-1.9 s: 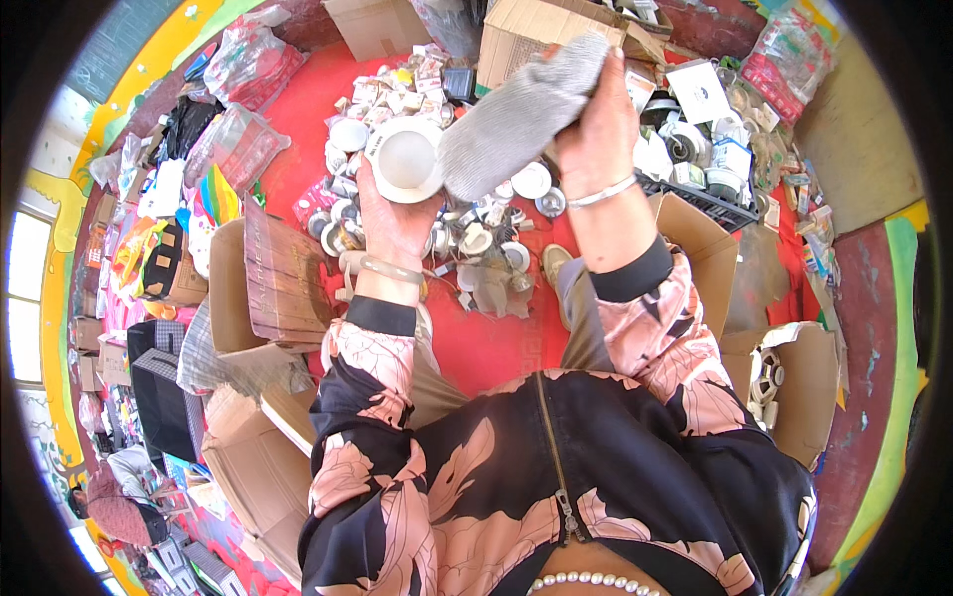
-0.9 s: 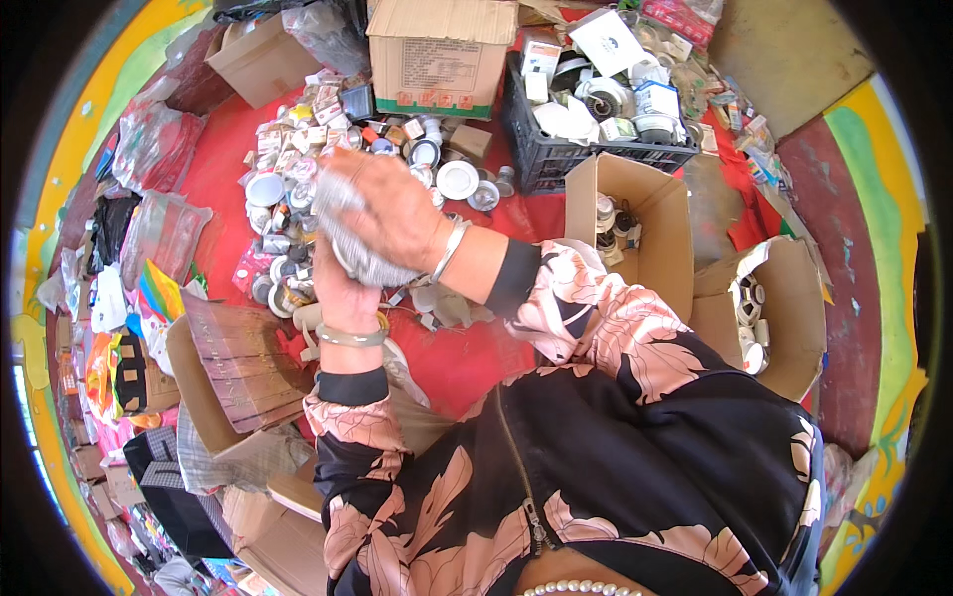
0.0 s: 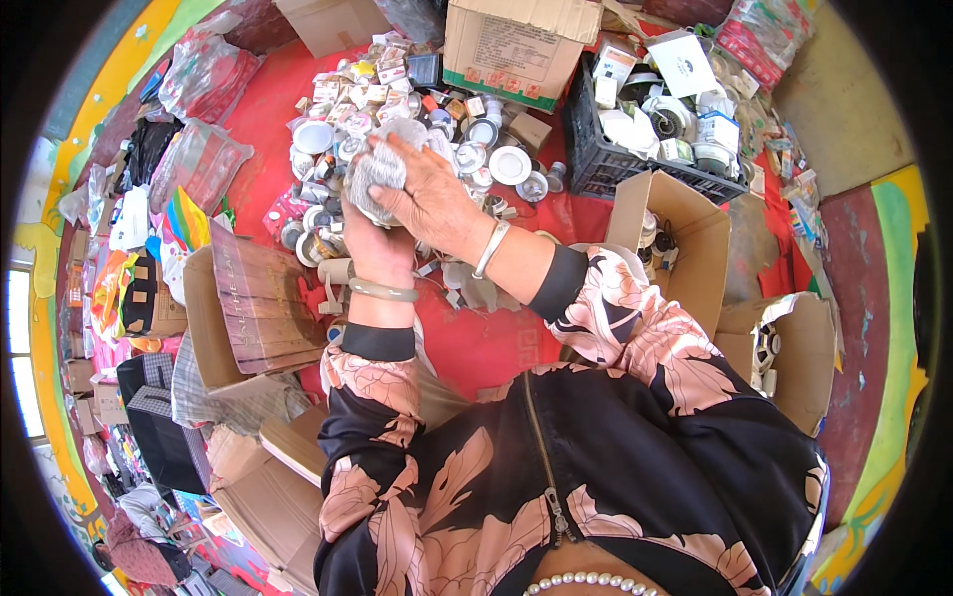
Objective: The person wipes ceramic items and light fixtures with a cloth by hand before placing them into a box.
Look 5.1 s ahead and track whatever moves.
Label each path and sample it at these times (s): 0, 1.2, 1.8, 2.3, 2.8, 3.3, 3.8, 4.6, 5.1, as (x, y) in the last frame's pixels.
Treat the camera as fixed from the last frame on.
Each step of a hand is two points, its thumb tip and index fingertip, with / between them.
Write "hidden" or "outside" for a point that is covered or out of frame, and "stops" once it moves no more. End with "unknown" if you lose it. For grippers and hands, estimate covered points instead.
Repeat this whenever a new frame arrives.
grey cloth: (381, 173) (414, 148) (504, 84) (464, 113) (449, 204) (413, 183) (444, 178) (424, 168) (465, 106)
white round downlight with wire: (372, 197) (374, 177) (343, 184) (390, 178) (407, 183) (369, 183) (407, 187) (374, 153) (351, 160)
left hand: (347, 181)/(372, 155) (329, 178)/(361, 148) (309, 187)/(333, 156) (368, 168)/(352, 148) (429, 185)/(394, 150) (388, 174)/(344, 160) (428, 187)/(387, 157) (367, 168)/(388, 143) (333, 187)/(330, 150)
right hand: (376, 199)/(371, 151) (424, 173)/(393, 154) (505, 82)/(505, 76) (501, 76)/(477, 80) (437, 136)/(433, 140) (426, 175)/(411, 138) (439, 150)/(425, 127) (432, 152)/(428, 115) (477, 94)/(489, 60)

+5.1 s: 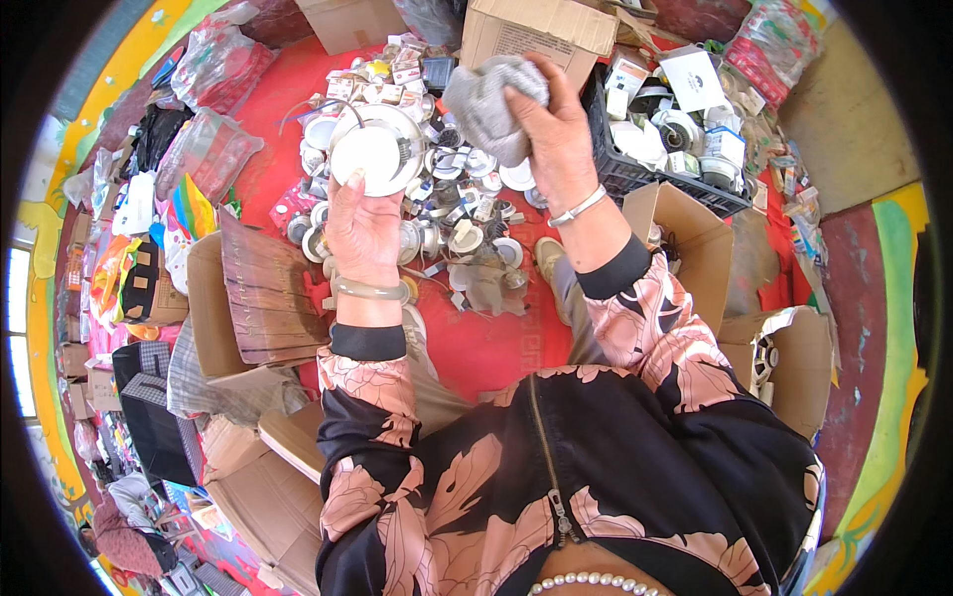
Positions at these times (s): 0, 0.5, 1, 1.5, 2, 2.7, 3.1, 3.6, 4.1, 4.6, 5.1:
grey cloth: (491, 107) (484, 161) (482, 186) (512, 186) (455, 141) (410, 180) (461, 139) (471, 120) (544, 110) (503, 223) (503, 234)
white round downlight with wire: (375, 152) (419, 168) (472, 247) (335, 175) (408, 178) (393, 160) (428, 174) (429, 151) (431, 191) (444, 220) (450, 240)
left hand: (357, 177)/(354, 141) (425, 193)/(399, 143) (468, 266)/(468, 204) (308, 209)/(313, 165) (399, 198)/(383, 156) (367, 170)/(403, 146) (384, 173)/(417, 147) (417, 174)/(424, 152) (389, 175)/(396, 164) (409, 189)/(414, 183) (424, 207)/(430, 202)
right hand: (505, 97)/(517, 64) (469, 157)/(465, 133) (481, 201)/(455, 174) (489, 176)/(487, 155) (460, 152)/(453, 129) (414, 195)/(402, 157) (489, 105)/(488, 90) (490, 94)/(498, 68) (568, 69)/(564, 56) (448, 184)/(444, 160) (462, 208)/(446, 185)

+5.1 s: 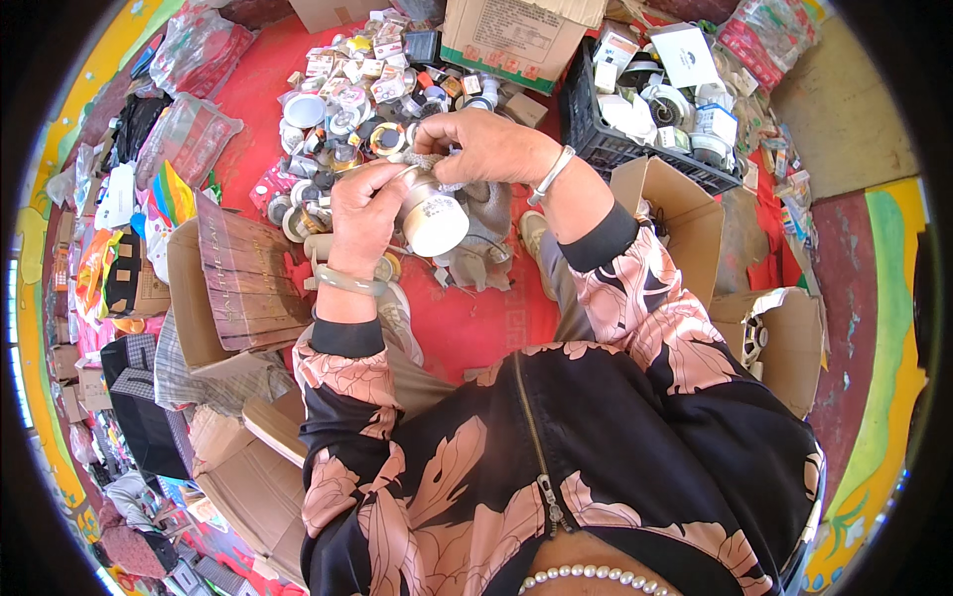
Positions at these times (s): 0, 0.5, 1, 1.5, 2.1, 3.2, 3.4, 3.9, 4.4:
grey cloth: (484, 206) (474, 204) (472, 203) (491, 148) (403, 122) (458, 187) (454, 206) (422, 238) (485, 191)
white round downlight with wire: (429, 213) (413, 204) (408, 204) (339, 174) (354, 161) (371, 160) (380, 163) (350, 157) (402, 172)
left hand: (401, 180)/(407, 174) (381, 176)/(389, 166) (372, 170)/(380, 162) (290, 168)/(298, 152) (314, 159)/(325, 138) (319, 157)/(331, 141) (333, 153)/(341, 141) (321, 161)/(330, 141) (344, 132)/(370, 134)
right hand: (440, 180)/(424, 157) (440, 171)/(428, 160) (414, 160)/(417, 156) (467, 98)/(458, 95) (411, 143)/(393, 114) (417, 125)/(407, 119) (414, 137)/(407, 141) (390, 164)/(385, 172) (435, 141)/(427, 149)

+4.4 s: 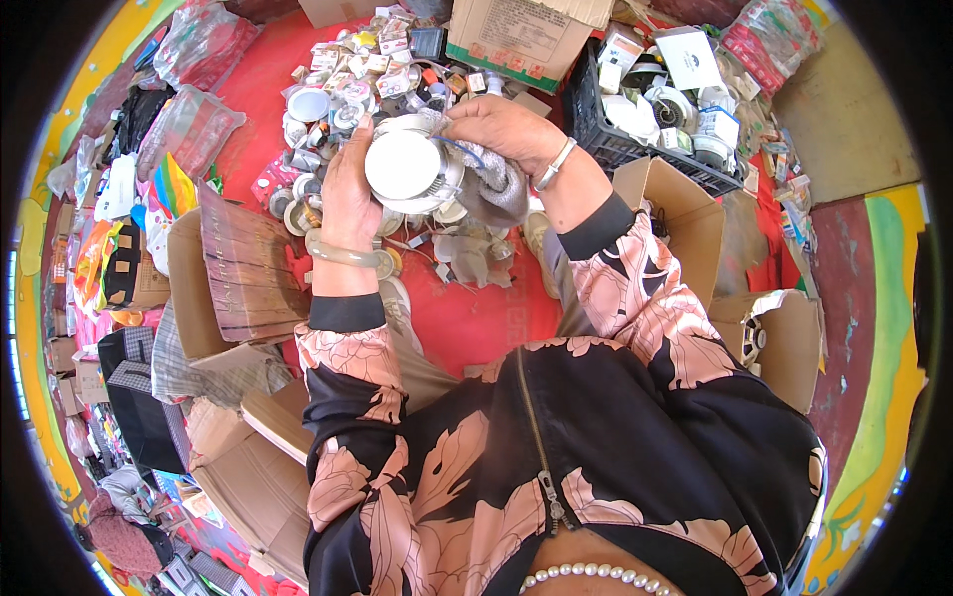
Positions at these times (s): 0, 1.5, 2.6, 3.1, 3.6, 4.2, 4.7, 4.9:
grey cloth: (491, 185) (473, 203) (372, 114) (403, 102) (485, 96) (456, 172) stops
white round downlight with wire: (410, 164) (396, 175) (380, 166) (415, 159) (351, 142) (395, 138) (394, 140) (402, 136)
left hand: (352, 123)/(378, 125) (353, 140)/(363, 137) (364, 135)/(369, 120) (378, 147)/(389, 130) (329, 145)/(342, 117) (354, 140)/(362, 116) (357, 139)/(365, 122) (359, 134)/(369, 118)
right hand: (442, 134)/(434, 142) (425, 143)/(423, 150) (392, 175)/(379, 126) (436, 117)/(442, 88) (540, 46)/(505, 43) (440, 116)/(439, 116) (440, 108)/(430, 114) (444, 115)/(442, 115)

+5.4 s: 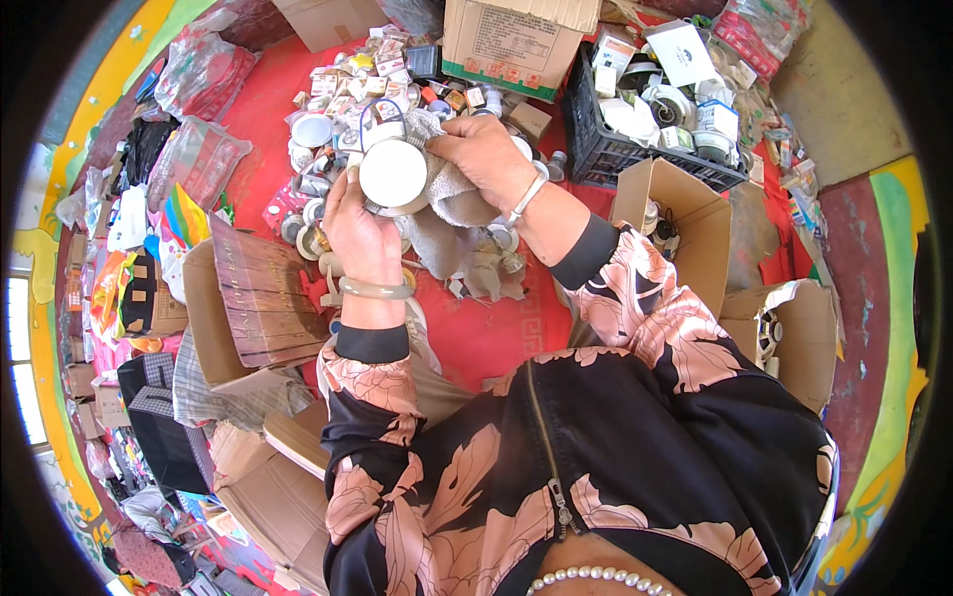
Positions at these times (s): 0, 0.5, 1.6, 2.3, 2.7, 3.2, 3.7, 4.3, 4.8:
grey cloth: (447, 206) (468, 254) (433, 126) (453, 126) (411, 179) (463, 223) (458, 281) (707, 259) (642, 310)
white round downlight with wire: (393, 173) (330, 173) (390, 157) (369, 170) (356, 176) (340, 183) (371, 184) (749, 219) (656, 286)
left hand: (353, 171)/(358, 156) (313, 188)/(314, 167) (388, 155)/(399, 141) (336, 169)/(364, 139) (359, 170)/(401, 135) (318, 180)/(342, 148) (374, 187)/(364, 165) (427, 169)/(451, 166) (433, 188)/(448, 190)
right hand: (430, 148)/(428, 153) (429, 224)/(440, 217) (424, 144)/(430, 136) (479, 114)/(446, 117) (400, 159)/(399, 107) (457, 141)/(452, 133) (424, 197)/(409, 217) (752, 238)/(743, 241) (657, 294)/(657, 304)

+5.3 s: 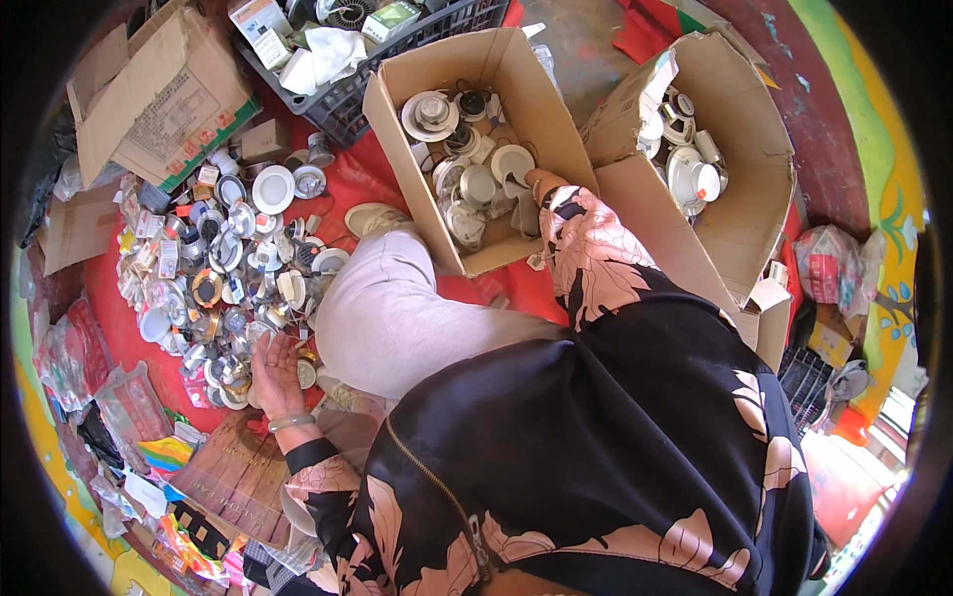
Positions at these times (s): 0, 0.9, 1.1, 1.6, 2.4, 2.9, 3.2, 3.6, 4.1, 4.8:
grey cloth: (527, 212) (342, 173) (349, 172) (331, 186) (223, 427) (207, 460) (143, 464) (222, 470) (222, 405) (203, 439)
white downlight with grey back: (272, 189) (272, 189) (272, 189) (269, 202) (161, 535) (175, 547) (176, 541) (191, 548) (192, 517) (199, 544)
left hand: (252, 349)/(266, 333) (204, 417)/(209, 396) (210, 421)/(214, 403) (215, 428)/(220, 409) (202, 500)/(169, 414) (191, 521)/(151, 460) (202, 499)/(151, 459) (214, 490)/(167, 424) (241, 449)/(159, 449) (249, 446)/(163, 460)
right hand: (520, 170)/(524, 176) (307, 179)/(300, 177) (324, 170)/(327, 161) (293, 180)/(298, 169) (199, 406)/(189, 423) (174, 449)/(159, 451) unknown

